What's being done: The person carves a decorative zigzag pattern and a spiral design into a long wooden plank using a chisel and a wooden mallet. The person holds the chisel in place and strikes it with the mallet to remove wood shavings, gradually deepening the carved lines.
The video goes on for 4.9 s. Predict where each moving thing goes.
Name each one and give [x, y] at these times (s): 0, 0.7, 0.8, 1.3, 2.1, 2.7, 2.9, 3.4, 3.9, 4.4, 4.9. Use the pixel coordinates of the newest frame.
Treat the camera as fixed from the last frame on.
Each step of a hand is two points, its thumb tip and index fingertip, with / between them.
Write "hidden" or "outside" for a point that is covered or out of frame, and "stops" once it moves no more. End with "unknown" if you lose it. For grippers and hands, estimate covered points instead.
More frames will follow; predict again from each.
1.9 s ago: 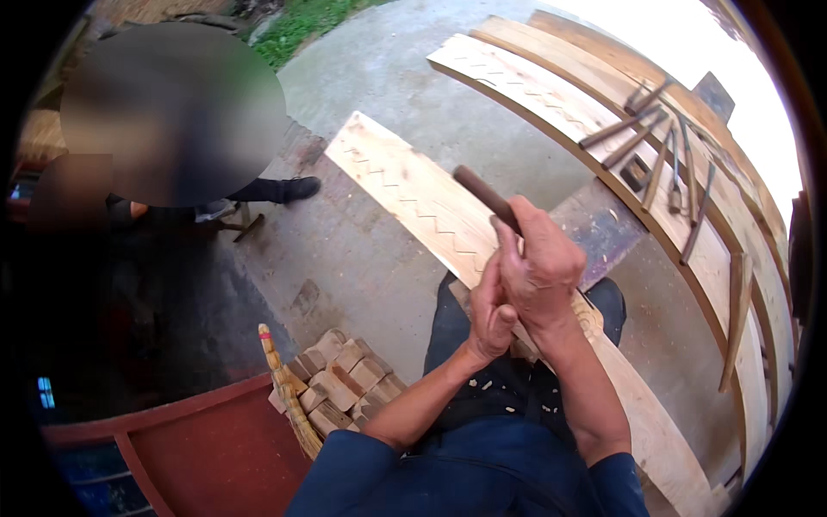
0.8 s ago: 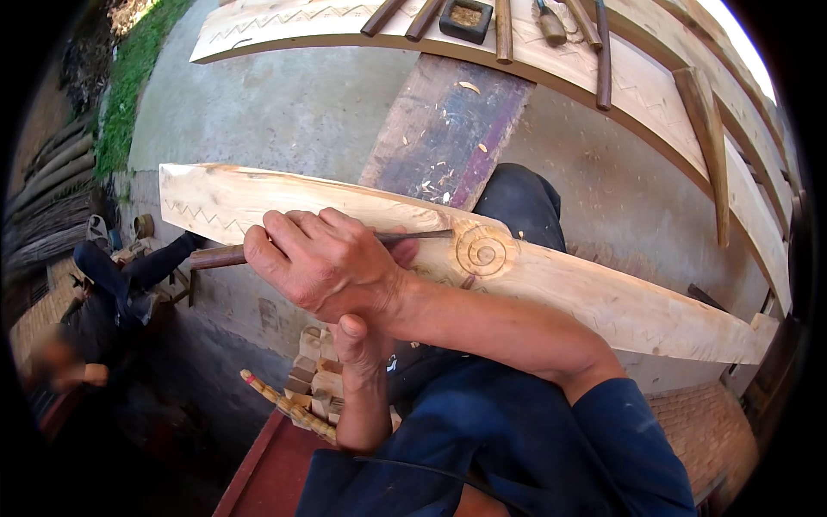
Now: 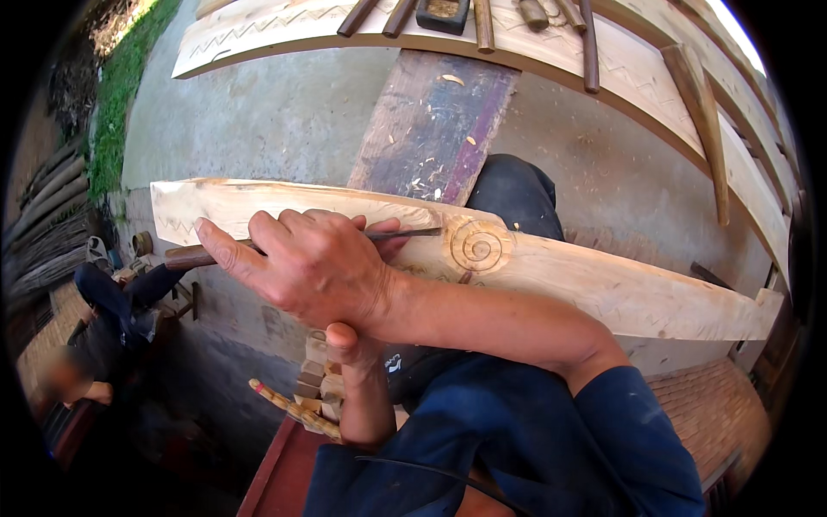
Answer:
wood-handled carving chisel: [304, 246] [305, 237] [306, 238] [308, 236] [307, 239] [308, 227] [310, 228] [311, 258] [308, 252] [308, 248] [316, 234]
left hand: [333, 351]/[344, 214] [329, 367]/[346, 209] [327, 368]/[345, 210] [341, 332]/[373, 225] [336, 353]/[345, 210] [385, 285]/[351, 209] [385, 284]/[348, 205] [392, 293]/[346, 214] unknown
right hand: [262, 271]/[213, 221] [262, 258]/[220, 208] [263, 260]/[220, 211] [268, 263]/[226, 211] [266, 262]/[223, 214] [274, 248]/[231, 202] [276, 247]/[236, 202] [282, 285]/[231, 245] [275, 290]/[239, 241] [277, 278]/[229, 231] [285, 264]/[243, 214]

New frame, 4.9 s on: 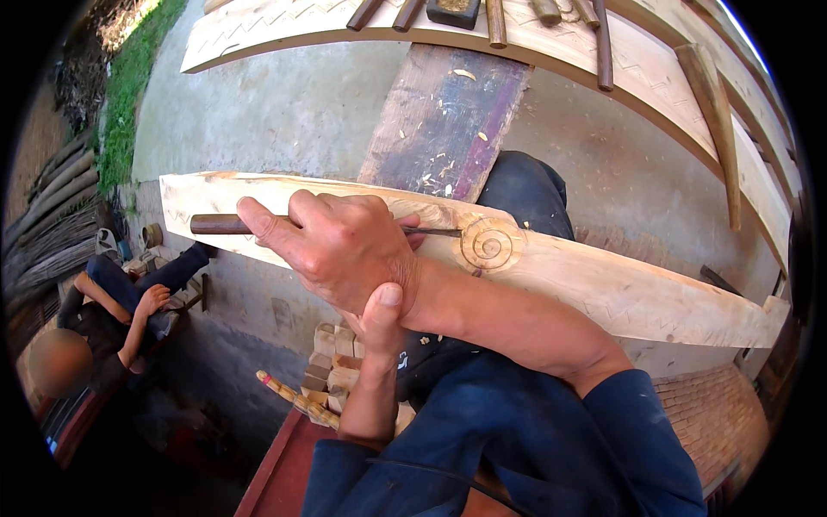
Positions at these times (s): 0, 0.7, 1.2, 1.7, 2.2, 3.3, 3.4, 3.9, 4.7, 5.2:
wood-handled carving chisel: [326, 227] [317, 246] [321, 233] [325, 216] [325, 213] [322, 249] [322, 249] [324, 245] [322, 239] [325, 231]
right hand: [294, 256]/[252, 206] [281, 282]/[249, 234] [288, 262]/[249, 216] [285, 225]/[258, 192] [286, 218]/[255, 183] [278, 267]/[236, 242] [280, 266]/[239, 240] [280, 258]/[245, 233] [277, 254]/[244, 226] [280, 241]/[245, 211]

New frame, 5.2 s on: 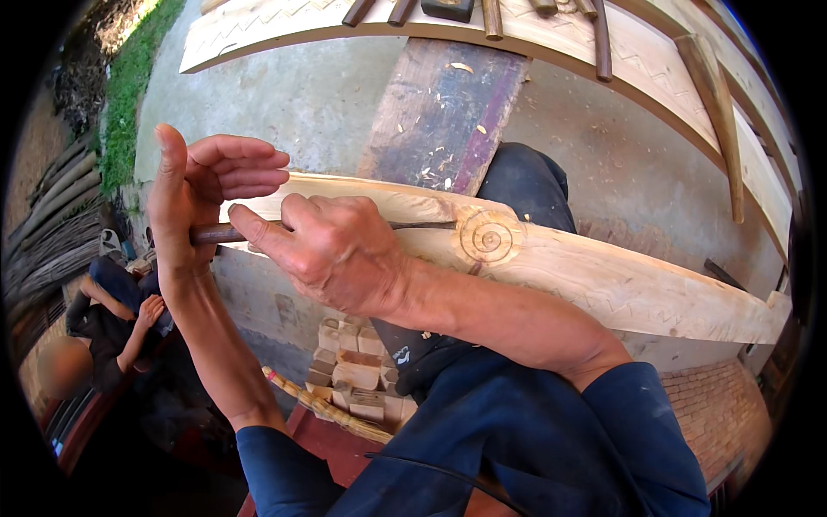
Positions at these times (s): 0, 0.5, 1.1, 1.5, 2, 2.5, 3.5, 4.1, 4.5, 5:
wood-handled carving chisel: [323, 229] [326, 232] [319, 242] [319, 236] [316, 216] [318, 209] [314, 239] [316, 234] [316, 227] [325, 271]
left hand: [154, 126]/[261, 152] [147, 137]/[270, 136] [341, 342]/[354, 209] [368, 321]/[377, 208] [386, 297]/[369, 201] [391, 284]/[375, 199] [399, 327]/[368, 223] [392, 324]/[366, 220] [392, 302]/[371, 210] unknown
right hand: [279, 240]/[243, 211] [289, 245]/[249, 216] [282, 272]/[234, 233] [280, 260]/[234, 220] [280, 231]/[234, 189] [284, 220]/[238, 180] [279, 266]/[233, 226] [281, 259]/[237, 219] [284, 250]/[251, 209] [297, 291]/[243, 276]

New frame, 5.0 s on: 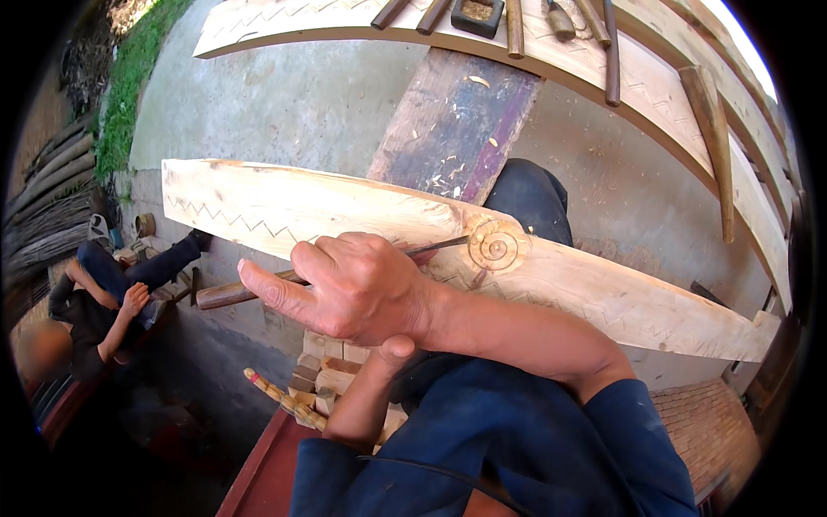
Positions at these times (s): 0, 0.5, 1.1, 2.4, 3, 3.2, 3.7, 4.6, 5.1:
wood-handled carving chisel: [332, 270] [326, 257] [325, 252] [330, 208] [326, 307] [329, 240] outside [329, 278] [333, 262]
right hand: [301, 290]/[247, 269] [292, 282]/[245, 247] [295, 277]/[247, 238] [293, 220]/[262, 176] [305, 319]/[258, 296] [312, 261]/[315, 215] outside [295, 292]/[275, 268] [294, 277]/[274, 248]

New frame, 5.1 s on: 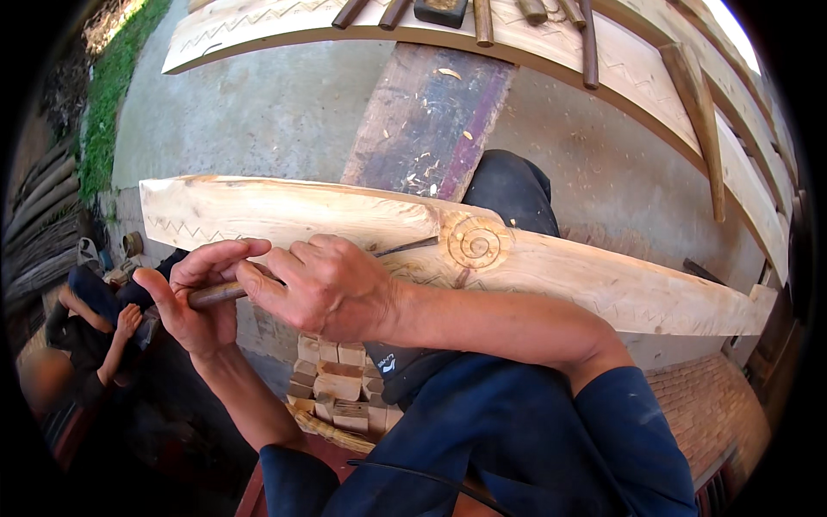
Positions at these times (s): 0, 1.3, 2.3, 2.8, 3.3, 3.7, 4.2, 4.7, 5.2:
left hand: [127, 278]/[235, 244] [92, 248]/[219, 188] [74, 280]/[183, 203] [115, 298]/[244, 262] [128, 288]/[246, 255] [108, 289]/[229, 223] [80, 323]/[191, 218] [121, 321]/[228, 237] [122, 321]/[241, 256]
right hand: [275, 288]/[253, 260] [267, 274]/[251, 239] [278, 288]/[260, 257] [278, 295]/[257, 269] [272, 295]/[260, 268] [272, 296]/[262, 266] [274, 298]/[260, 266] [278, 301]/[258, 278] [282, 299]/[261, 272]

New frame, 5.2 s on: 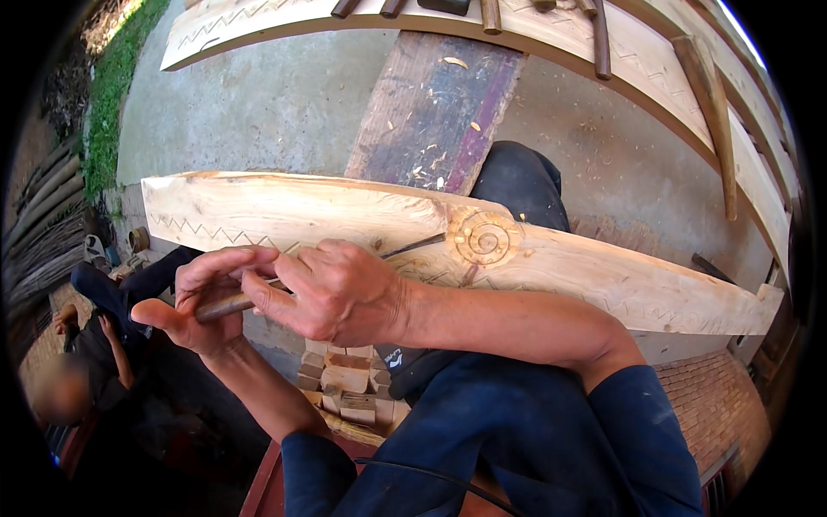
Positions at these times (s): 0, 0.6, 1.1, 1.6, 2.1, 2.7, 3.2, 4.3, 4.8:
wood-handled carving chisel: [320, 275] [315, 256] [318, 257] [324, 284] [323, 280] [317, 272] [327, 264] [322, 281] [332, 285]
left hand: [125, 323]/[243, 255] [83, 295]/[212, 191] [82, 313]/[211, 203] [115, 328]/[238, 242] [134, 331]/[254, 269] [125, 315]/[253, 260] [145, 287]/[271, 247] [149, 330]/[261, 275] [156, 321]/[272, 260]
right hand: [285, 297]/[264, 270] [268, 281]/[253, 247] [275, 285]/[260, 251] [288, 298]/[266, 277] [287, 300]/[266, 278] [274, 293]/[259, 273] [284, 286]/[264, 257] [286, 301]/[265, 286] [299, 313]/[276, 291]

